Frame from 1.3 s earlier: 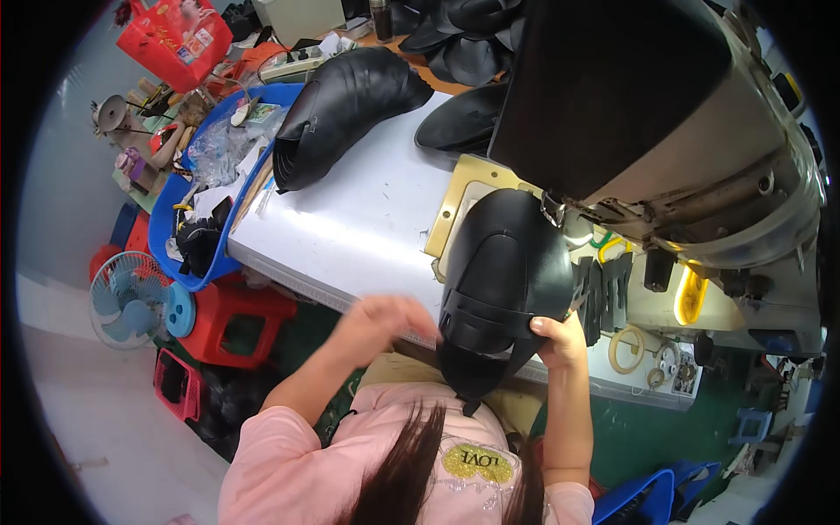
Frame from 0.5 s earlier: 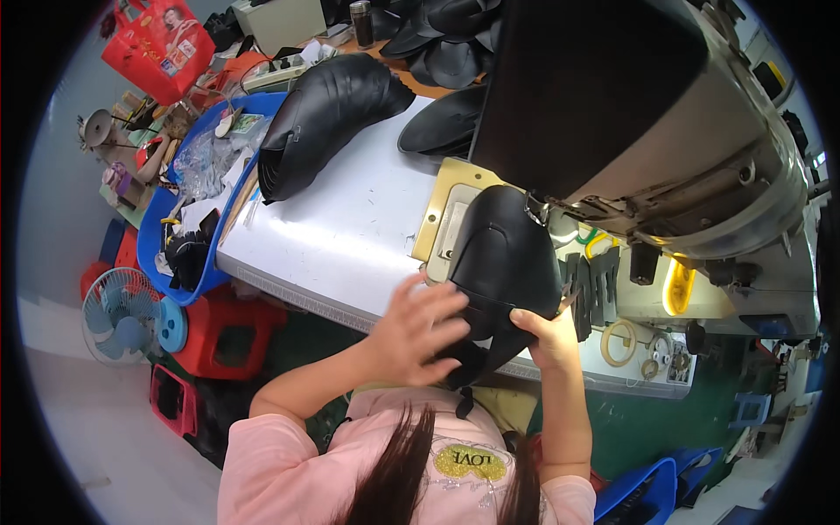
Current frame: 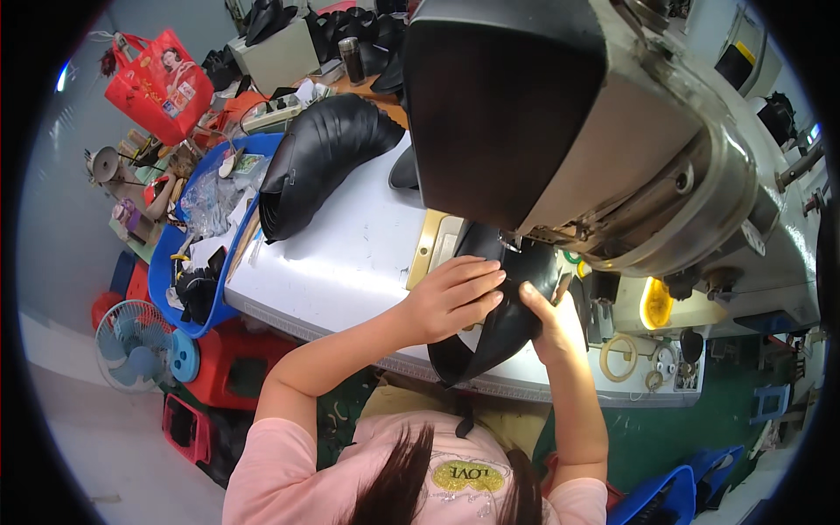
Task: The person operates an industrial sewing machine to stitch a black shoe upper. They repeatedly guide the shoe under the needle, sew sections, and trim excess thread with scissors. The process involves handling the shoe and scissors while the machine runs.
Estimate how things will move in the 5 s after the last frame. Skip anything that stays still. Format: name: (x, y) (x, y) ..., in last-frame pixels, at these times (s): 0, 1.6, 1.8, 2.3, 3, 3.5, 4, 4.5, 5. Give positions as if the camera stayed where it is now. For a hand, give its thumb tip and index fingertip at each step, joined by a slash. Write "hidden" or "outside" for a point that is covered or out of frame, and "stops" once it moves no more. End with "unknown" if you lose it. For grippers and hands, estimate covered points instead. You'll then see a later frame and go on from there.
black leather shoe upper: (496, 302) (514, 293) (516, 292) (515, 293) (516, 297) (515, 296) (513, 294) (484, 308) (421, 338)
small thread snips: (562, 287) hidden hidden hidden hidden hidden hidden hidden (466, 297)
left hand: (483, 303)/(492, 294) (491, 253)/(497, 245) (488, 251)/(496, 247) (492, 248)/(496, 247) (492, 257)/(499, 254) (494, 261)/(502, 257) (492, 260)/(498, 255) (449, 269)/(456, 256) (429, 302)/(441, 295)
right hand: (521, 292)/(525, 278) (819, 325)/(820, 319) (791, 340)/(793, 332) (795, 338)/(795, 334) (686, 359)/(686, 346) (812, 326)/(813, 329) (808, 346)/(807, 343) (615, 355)/(631, 319) (464, 310)/(481, 296)

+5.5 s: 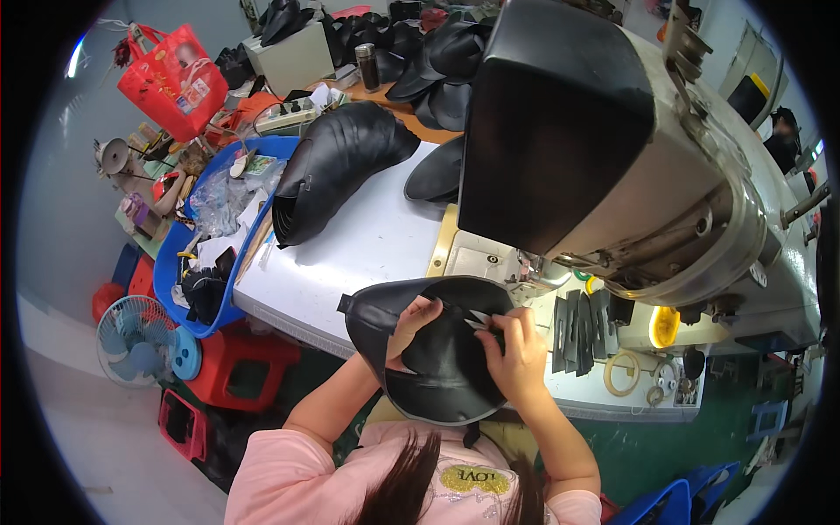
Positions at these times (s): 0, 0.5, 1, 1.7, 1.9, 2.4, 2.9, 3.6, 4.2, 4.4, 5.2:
black leather shoe upper: (436, 349) (442, 350) (434, 351) (456, 351) (455, 360) (443, 329) (431, 171) (439, 160) (476, 154) (485, 160) hidden
small thread snips: (480, 322) (485, 328) (468, 332) (501, 345) (501, 338) (505, 339) (514, 362) (511, 367) (508, 366) (503, 370) (579, 346)
left hand: (441, 303)/(455, 308) (441, 299)/(454, 312) (453, 314)/(452, 312) (464, 327)/(470, 307) (464, 321)/(467, 333) (404, 319)/(410, 310) (425, 153)/(423, 149) (499, 156)/(494, 155) (523, 160)/(519, 164) (348, 154)/(349, 163) (255, 246)/(265, 233)
right hand: (484, 331)/(499, 318) (481, 333)/(495, 329) (470, 337)/(484, 336) (482, 346)/(493, 351) (493, 342)/(510, 337) (490, 333)/(492, 341) (504, 352)/(504, 353) (502, 357)/(502, 360) (499, 357)/(500, 356) (496, 363)/(497, 362) (571, 343)/(582, 342)

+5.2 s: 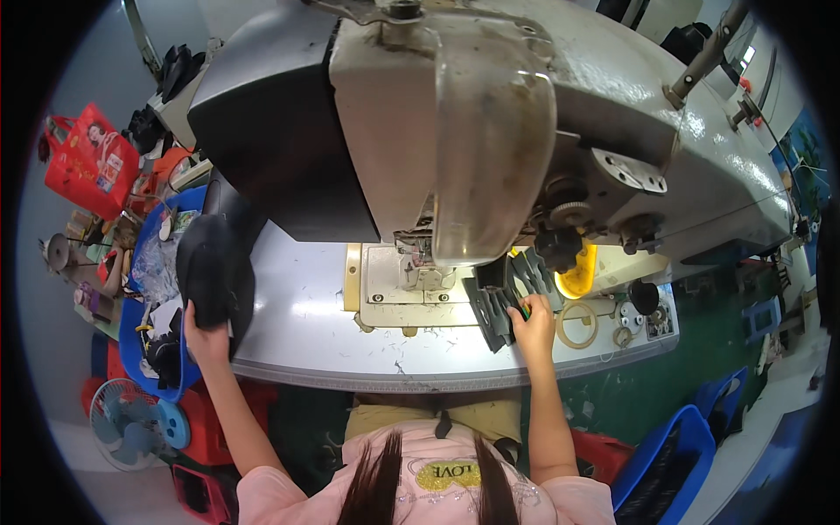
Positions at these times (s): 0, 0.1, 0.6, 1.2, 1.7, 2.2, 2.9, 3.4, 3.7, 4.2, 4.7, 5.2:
black leather shoe upper: (215, 273) (232, 281) (424, 332) (422, 328) (404, 328) (399, 313) (435, 313) (420, 311) (424, 313) hidden hidden hidden
black slotted leather strap: hidden hidden (458, 396) (437, 398) (412, 384) (397, 371) (382, 313) hidden hidden hidden hidden hidden
small thread snips: (524, 310) (520, 308) (479, 385) (464, 387) (525, 345) (472, 300) (489, 278) (493, 284) (497, 280) hidden hidden hidden
left hand: (191, 303)/(197, 288) (203, 313)/(212, 294) (413, 349)/(424, 350) (426, 354)/(430, 354) (425, 359)/(428, 348) (415, 338)/(412, 339) (415, 276)/(415, 262) unknown
right hand: (515, 308)/(526, 305) (512, 308)/(523, 303) (460, 382)/(469, 388) (438, 386)/(447, 396) (487, 347)/(498, 332) (434, 337)/(430, 314) (451, 288)/(461, 265) (453, 283)/(474, 265) (453, 281)/(473, 262) (526, 300)/(516, 304) unknown

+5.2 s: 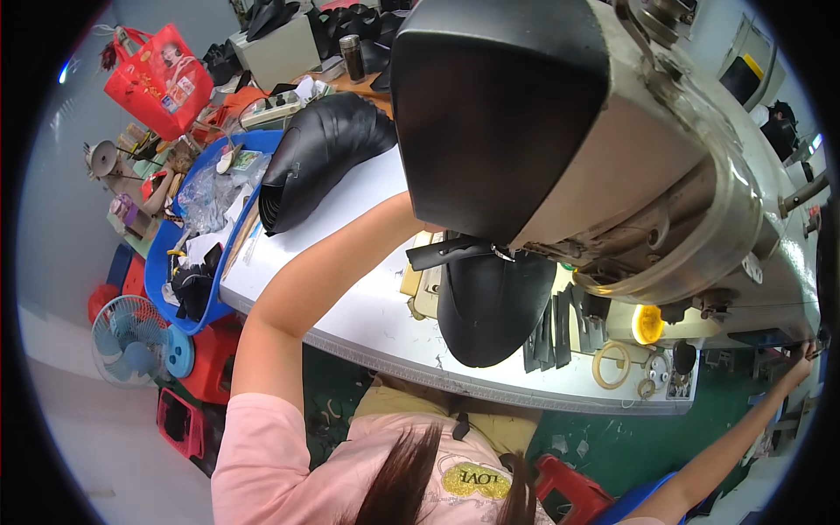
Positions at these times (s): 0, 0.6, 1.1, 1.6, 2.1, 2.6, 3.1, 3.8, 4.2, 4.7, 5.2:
black leather shoe upper: hidden hidden hidden (493, 304) (491, 315) (426, 322) (458, 310) (430, 295) (435, 296) (441, 301) (455, 314)
black slotted leather strap: hidden hidden hidden (459, 258) (433, 319) (432, 339) (431, 358) (420, 343) (423, 342) (426, 343) (436, 355)
small thread snips: hidden hidden hidden hidden (581, 323) (452, 375) (561, 344) (488, 366) (491, 357) (506, 343) (517, 346)
right hand: (805, 343)/(800, 339) (681, 372)/(678, 358) (792, 351)/(794, 347) (802, 354)/(804, 354) (589, 346)/(592, 331) (461, 381)/(467, 373) (522, 341)/(535, 337) (464, 354)/(464, 358) (463, 352)/(466, 360) (462, 353)/(504, 315) (472, 367)/(478, 323)

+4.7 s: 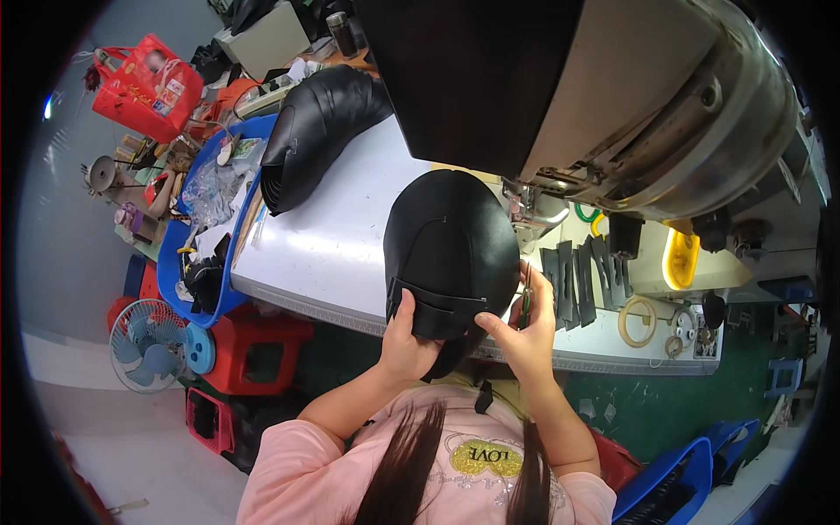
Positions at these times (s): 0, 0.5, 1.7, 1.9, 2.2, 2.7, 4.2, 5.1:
black leather shoe upper: (451, 262) (468, 275) (469, 269) (474, 271) (478, 275) (483, 295) (485, 292) (510, 256)
black slotted leather strap: (440, 308) (452, 320) (447, 308) (449, 312) (462, 313) (479, 336) (476, 325) hidden
small thread snips: (525, 302) (537, 304) (542, 299) (547, 305) hidden hidden (547, 306) (569, 255)
left hand: (401, 289)/(439, 277) (421, 295)/(448, 284) (471, 307)/(465, 286) (473, 308)/(469, 292) (443, 314)/(469, 303) (402, 304)/(412, 279) (463, 334)/(477, 329) (479, 251)/(497, 245)
right hand: (479, 316)/(520, 272) (491, 330)/(494, 282) (492, 323)/(500, 275) (493, 319)/(506, 275) (503, 319)/(504, 282) (528, 333)/(512, 290) (497, 329)/(501, 290) (532, 261)/(537, 237)

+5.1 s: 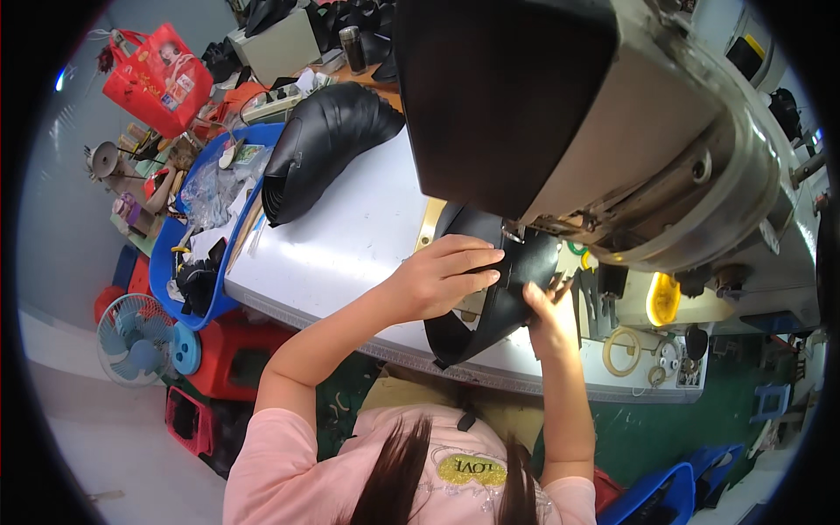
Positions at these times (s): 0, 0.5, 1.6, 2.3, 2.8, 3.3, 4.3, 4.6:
black leather shoe upper: (503, 286) (512, 287) (518, 283) (518, 284) (519, 282) (517, 288) (515, 292) (412, 328)
small thread snips: (559, 287) (574, 287) hidden hidden hidden hidden hidden (499, 325)
left hand: (473, 280)/(491, 275) (484, 255)/(502, 248) (487, 233)/(493, 233) (493, 234)/(497, 235) (489, 235)/(498, 234) (499, 254)/(505, 246) (488, 251)/(502, 246) (418, 296)/(425, 282)
right hand: (523, 292)/(529, 269) (538, 288)/(539, 287) (805, 347)/(808, 348) (805, 334)/(804, 330) (695, 358)/(693, 345) (740, 357)/(747, 349) (722, 362)/(714, 355) (500, 334)/(513, 318)

